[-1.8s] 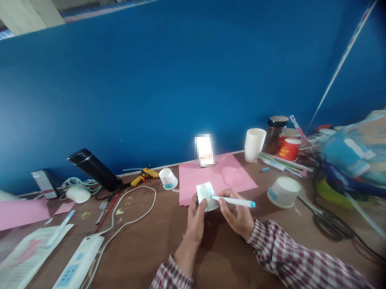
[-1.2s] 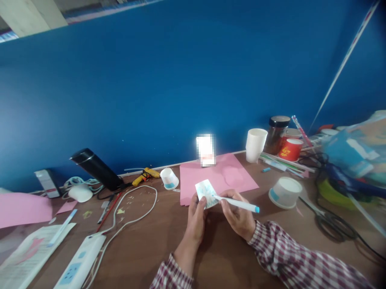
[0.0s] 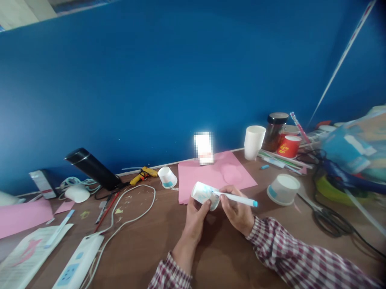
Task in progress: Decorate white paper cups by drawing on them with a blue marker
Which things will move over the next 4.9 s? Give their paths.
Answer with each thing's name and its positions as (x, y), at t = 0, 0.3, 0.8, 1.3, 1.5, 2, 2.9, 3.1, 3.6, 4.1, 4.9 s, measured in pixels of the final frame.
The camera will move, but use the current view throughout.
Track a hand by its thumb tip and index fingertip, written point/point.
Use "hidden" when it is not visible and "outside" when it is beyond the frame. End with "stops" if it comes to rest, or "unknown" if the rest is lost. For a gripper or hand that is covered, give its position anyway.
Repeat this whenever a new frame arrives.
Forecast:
white paper cup with blue drawings: (205, 195) (205, 195) (205, 196) (205, 195) (205, 195) (205, 195) (204, 192) (194, 192) (191, 188) (213, 187) (208, 180)
white marker with blue end: (236, 198) (236, 198) (236, 196) (236, 196) (235, 197) (237, 199) (233, 208) (236, 205) (232, 201) (234, 196) (242, 188)
left hand: (209, 200)/(205, 192) (210, 200)/(206, 191) (210, 199)/(206, 191) (210, 199)/(206, 191) (209, 199)/(205, 192) (209, 199)/(206, 191) (204, 196)/(201, 190) (203, 196)/(199, 192) (196, 194)/(198, 193) (198, 202)/(194, 184) (208, 191)/(202, 174)
right hand: (222, 196)/(220, 194) (222, 196)/(220, 194) (222, 194)/(221, 194) (222, 195)/(221, 195) (221, 196)/(220, 196) (222, 196)/(220, 194) (223, 197)/(219, 191) (225, 196)/(222, 189) (221, 194)/(218, 187) (224, 189)/(221, 183) (234, 180)/(232, 175)

